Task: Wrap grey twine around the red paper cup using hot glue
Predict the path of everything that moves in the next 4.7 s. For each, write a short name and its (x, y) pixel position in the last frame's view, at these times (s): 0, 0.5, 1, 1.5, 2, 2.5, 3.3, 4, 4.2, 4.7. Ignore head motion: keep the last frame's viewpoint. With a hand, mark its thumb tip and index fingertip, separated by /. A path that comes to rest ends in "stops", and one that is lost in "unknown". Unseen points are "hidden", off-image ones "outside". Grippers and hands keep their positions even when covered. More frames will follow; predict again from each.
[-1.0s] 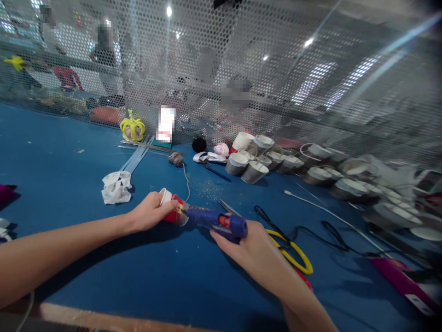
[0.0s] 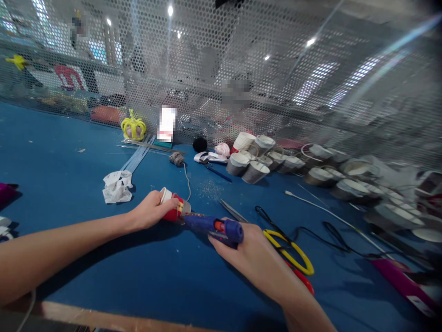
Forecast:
red paper cup: (175, 207) (177, 210) (178, 210) (176, 207) (177, 208) (181, 215) (181, 221) (185, 234) stops
blue hot glue gun: (215, 228) (221, 215) (217, 211) (231, 190) (226, 181) (231, 187) stops
grey twine: (188, 180) (188, 180) (188, 180) (188, 180) (188, 180) (188, 180) (203, 181) (200, 189) (196, 192) (189, 195)
left hand: (178, 200)/(176, 214) (179, 203)/(169, 217) (180, 206)/(167, 218) (177, 200)/(170, 212) (178, 202)/(172, 215) (182, 219)/(174, 230) (186, 213)/(179, 226) (189, 227)/(180, 242) (189, 230)/(175, 244) (186, 234)/(174, 248)
right hand: (216, 235)/(227, 247) (216, 223)/(227, 236) (212, 218)/(223, 231) (226, 200)/(228, 198) (227, 181)/(231, 194) (190, 186)/(185, 207) (211, 189)/(210, 198) (207, 192)/(209, 203) (203, 195)/(205, 205) (195, 202)/(199, 214)

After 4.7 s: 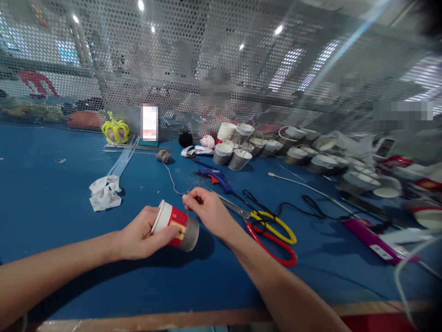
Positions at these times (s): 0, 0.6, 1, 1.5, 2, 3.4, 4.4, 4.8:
red paper cup: (176, 227) (177, 228) (177, 229) (177, 228) (177, 223) (169, 212) (168, 207) (167, 206)
blue hot glue gun: (215, 177) (215, 177) (215, 177) (215, 177) (215, 177) (215, 177) (213, 194) (210, 208)
grey twine: (177, 190) (175, 189) (175, 189) (175, 189) (174, 187) (165, 175) stops
left hand: (177, 227)/(167, 243) (177, 234)/(172, 247) (175, 238)/(171, 250) (175, 235)/(173, 246) (174, 234)/(174, 243) (176, 202)/(166, 215) (168, 196)/(161, 211) (168, 195)/(172, 209)
right hand: (183, 196)/(189, 207) (179, 202)/(186, 212) (177, 205)/(183, 214) (177, 205)/(183, 214) (179, 196)/(183, 210) (221, 165)/(220, 175) (207, 206)/(210, 211) (205, 217)/(209, 220)

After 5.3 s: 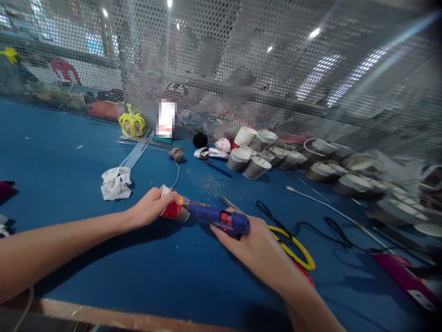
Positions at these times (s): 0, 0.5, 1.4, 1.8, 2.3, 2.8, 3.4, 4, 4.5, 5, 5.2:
blue hot glue gun: (222, 219) (221, 223) (226, 213) (227, 213) (227, 217) (225, 219) (227, 216) (223, 207) (224, 208) (228, 211) (229, 207)
left hand: (179, 193)/(176, 210) (179, 194)/(181, 210) (178, 200)/(166, 214) (178, 200)/(168, 215) (179, 198)/(170, 216) (178, 198)/(173, 215) (179, 201)/(175, 216) (179, 204)/(168, 218) (179, 207)/(168, 218) (179, 204)/(171, 218) (178, 200)/(172, 216)
right hand: (216, 225)/(221, 233) (218, 228)/(222, 236) (219, 222)/(228, 232) (221, 222)/(231, 231) (220, 226)/(232, 237) (219, 226)/(227, 237) (220, 226)/(235, 237) (217, 217)/(229, 230) (217, 219)/(228, 230) (220, 224)/(229, 230) (220, 221)/(225, 232)

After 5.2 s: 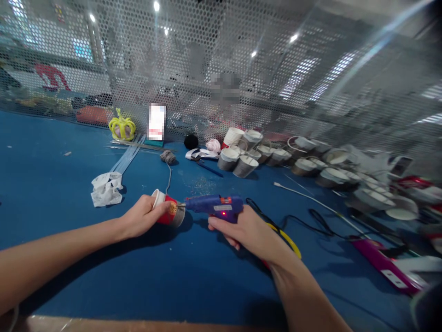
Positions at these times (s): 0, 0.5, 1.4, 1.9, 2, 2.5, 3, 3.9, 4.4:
red paper cup: (169, 210) (169, 211) (175, 221) (174, 221) (173, 221) (173, 224) stops
blue hot glue gun: (217, 206) (224, 177) (222, 185) stops
grey twine: (170, 177) (170, 177) (165, 181) (172, 186) (176, 184) (178, 186) (173, 189) (170, 188) (170, 188)
left hand: (169, 202)/(164, 218) (169, 201)/(159, 217) (174, 218)/(168, 231) (177, 214)/(160, 228) (177, 211)/(160, 224) (178, 214)/(164, 228) (178, 218)/(163, 234) (173, 224)/(159, 239) (174, 221)/(161, 236)
right hand: (210, 219)/(215, 230) (222, 182)/(224, 190) (166, 206)/(164, 203) (182, 200)/(183, 200) (186, 198)/(185, 193) (190, 195)/(187, 191) (185, 202)/(182, 198) (180, 208)/(177, 204) (179, 209)/(176, 206)

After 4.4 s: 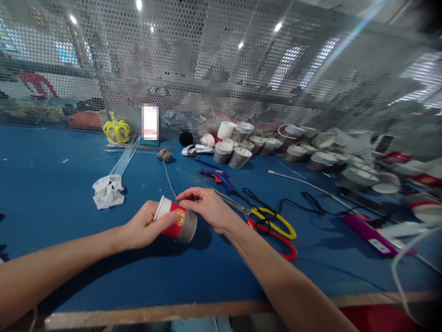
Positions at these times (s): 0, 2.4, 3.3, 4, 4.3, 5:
red paper cup: (177, 220) (172, 208) stops
red and yellow scissors: (259, 222) (259, 222) (259, 222) (256, 219) (255, 219) (250, 197)
translucent glue stick: hidden hidden (124, 187) (127, 173) (129, 166) (154, 164)
left hand: (176, 214)/(165, 229) (132, 171)/(130, 168) (128, 190)/(117, 194) unknown
right hand: (180, 204)/(177, 201) (184, 207)/(184, 194) (240, 186)/(239, 185) (279, 220)/(268, 212) (267, 221)/(254, 202) (242, 193)/(230, 193)

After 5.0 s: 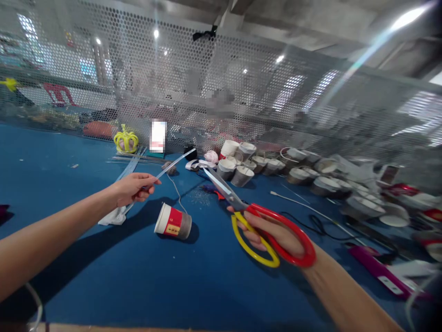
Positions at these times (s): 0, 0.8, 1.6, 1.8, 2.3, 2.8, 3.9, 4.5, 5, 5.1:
blue hot glue gun: (216, 191) (216, 191) (216, 191) (216, 191) (216, 191) (216, 191) (228, 183) (220, 188) stops
red and yellow scissors: (250, 218) (193, 187) (176, 187) (173, 188) (176, 183) (231, 235) (233, 243) stops
translucent glue stick: (159, 176) (139, 177) (139, 189) (137, 191) (127, 211) (157, 192) (183, 170) (183, 188) (170, 174) (174, 168)
left hand: (158, 180)/(159, 184) (146, 170)/(149, 170) (145, 186)/(146, 187) (143, 189)/(144, 189) (139, 191)/(141, 191) (170, 170)/(171, 176) (189, 169)/(187, 169) (195, 190)/(196, 188) (189, 181)/(186, 180) (187, 175)/(186, 175)
right hand: (242, 213)/(230, 212) (180, 192)/(185, 189) (165, 191)/(175, 195) (162, 192)/(173, 196) (165, 188)/(175, 192) (230, 238)/(227, 224) (233, 177)/(221, 189) (223, 182)/(214, 193) (226, 183)/(214, 195) (224, 186)/(216, 193)

